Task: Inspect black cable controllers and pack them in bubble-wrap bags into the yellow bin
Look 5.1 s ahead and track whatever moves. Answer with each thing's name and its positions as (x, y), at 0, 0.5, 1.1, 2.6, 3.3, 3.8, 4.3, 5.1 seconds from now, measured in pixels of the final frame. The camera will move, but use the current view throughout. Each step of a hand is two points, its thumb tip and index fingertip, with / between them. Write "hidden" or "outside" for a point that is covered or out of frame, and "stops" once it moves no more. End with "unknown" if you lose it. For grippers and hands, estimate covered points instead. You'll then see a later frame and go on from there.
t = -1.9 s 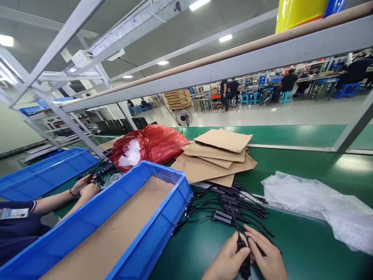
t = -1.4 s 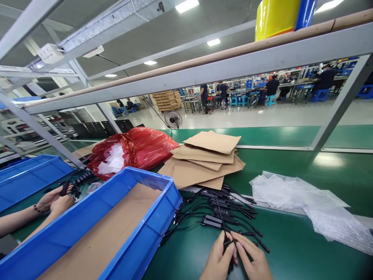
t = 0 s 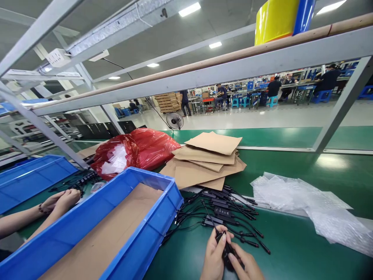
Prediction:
black cable controller: (226, 250) (224, 250) (225, 250) (223, 248) outside (222, 246) (226, 250) (280, 267)
left hand: (224, 234)/(225, 231) (224, 232)/(224, 231) (225, 232)/(227, 235) (228, 233)/(228, 242) outside (226, 230)/(224, 234) (230, 234)/(228, 241) (284, 216)/(282, 202)
right hand: (228, 254)/(222, 246) (227, 256)/(221, 258) (230, 252)/(220, 244) (228, 257)/(228, 267) (256, 233)/(252, 220) (230, 256)/(229, 270) (229, 256)/(225, 257) outside

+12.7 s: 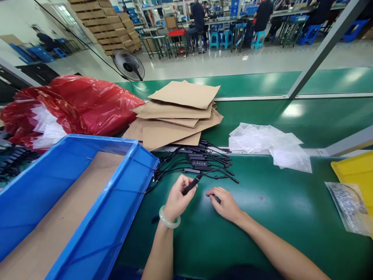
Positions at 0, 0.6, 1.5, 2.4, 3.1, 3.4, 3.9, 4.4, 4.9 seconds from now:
black cable controller: (191, 185) (194, 182) (196, 183) (196, 182) (198, 183) (194, 183) (215, 197) (220, 197) (216, 195)
left hand: (195, 186)/(189, 188) (198, 179)/(197, 176) (197, 179)/(198, 174) (199, 181)/(199, 174) (202, 185)/(200, 175) (200, 182)/(199, 175) (221, 201)/(221, 191) (229, 200)/(229, 191) (223, 196)/(223, 189)
right hand: (211, 196)/(206, 198) (206, 206)/(202, 207) (217, 192)/(212, 193) (218, 192)/(212, 192) (217, 192)/(212, 192) (218, 192)/(213, 192) (225, 191)/(220, 189) (225, 192)/(223, 182) (222, 191)/(217, 178)

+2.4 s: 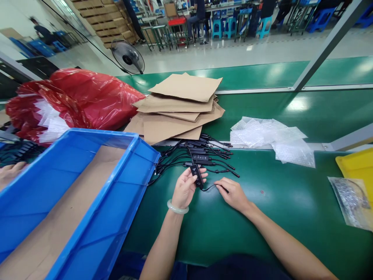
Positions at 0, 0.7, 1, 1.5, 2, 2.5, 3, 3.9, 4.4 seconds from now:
black cable controller: (196, 176) (198, 176) (195, 176) (214, 190) (220, 190) (216, 188) (218, 194) (221, 208) (213, 198)
left hand: (199, 174)/(199, 167) (202, 179)/(200, 168) (200, 175)/(199, 168) (221, 194)/(221, 185) (229, 193)/(229, 185) (223, 189)/(224, 183) (225, 197)/(228, 198) (228, 217)/(225, 219) (220, 206)/(219, 208)
right hand: (218, 185)/(212, 186) (217, 186)/(212, 185) (218, 186)/(213, 185) (225, 184)/(220, 182) (225, 186)/(223, 176) (222, 184)/(217, 172) (221, 186)/(219, 188) (233, 177)/(227, 175) (234, 176)/(228, 173)

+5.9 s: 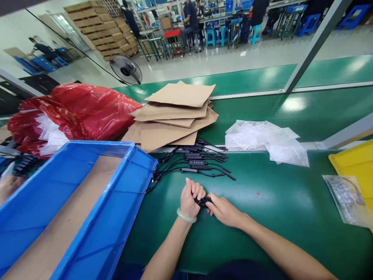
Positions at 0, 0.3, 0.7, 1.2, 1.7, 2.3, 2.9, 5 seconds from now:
black cable controller: (202, 201) (203, 200) (220, 205) (226, 200) (213, 208) (203, 212) (201, 218) (336, 194)
bubble-wrap bag: hidden hidden hidden (259, 133) (179, 201) (169, 208) (181, 219) (353, 196)
left hand: (188, 177)/(193, 193) (191, 177)/(196, 193) (238, 158)/(237, 152) (224, 142)/(225, 140) (169, 205)/(166, 202) (187, 206)/(188, 210) (196, 222)/(198, 227) unknown
right hand: (207, 204)/(209, 207) (208, 204)/(210, 207) (230, 211)/(229, 215) (234, 206)/(232, 211) (221, 213)/(221, 220) (213, 218)/(216, 224) (208, 231)/(211, 229) (340, 190)/(341, 190)

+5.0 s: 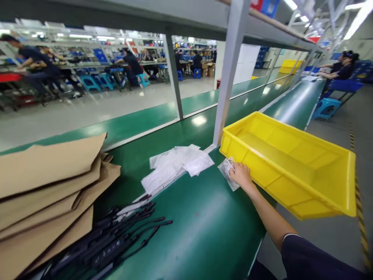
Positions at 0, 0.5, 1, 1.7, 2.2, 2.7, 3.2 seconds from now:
bubble-wrap bag: (230, 172) (233, 164) (225, 168) (183, 209) stops
right hand: (231, 169)/(231, 168) (234, 166)/(231, 163) (228, 168)/(228, 158) (110, 278)/(104, 275) outside outside outside

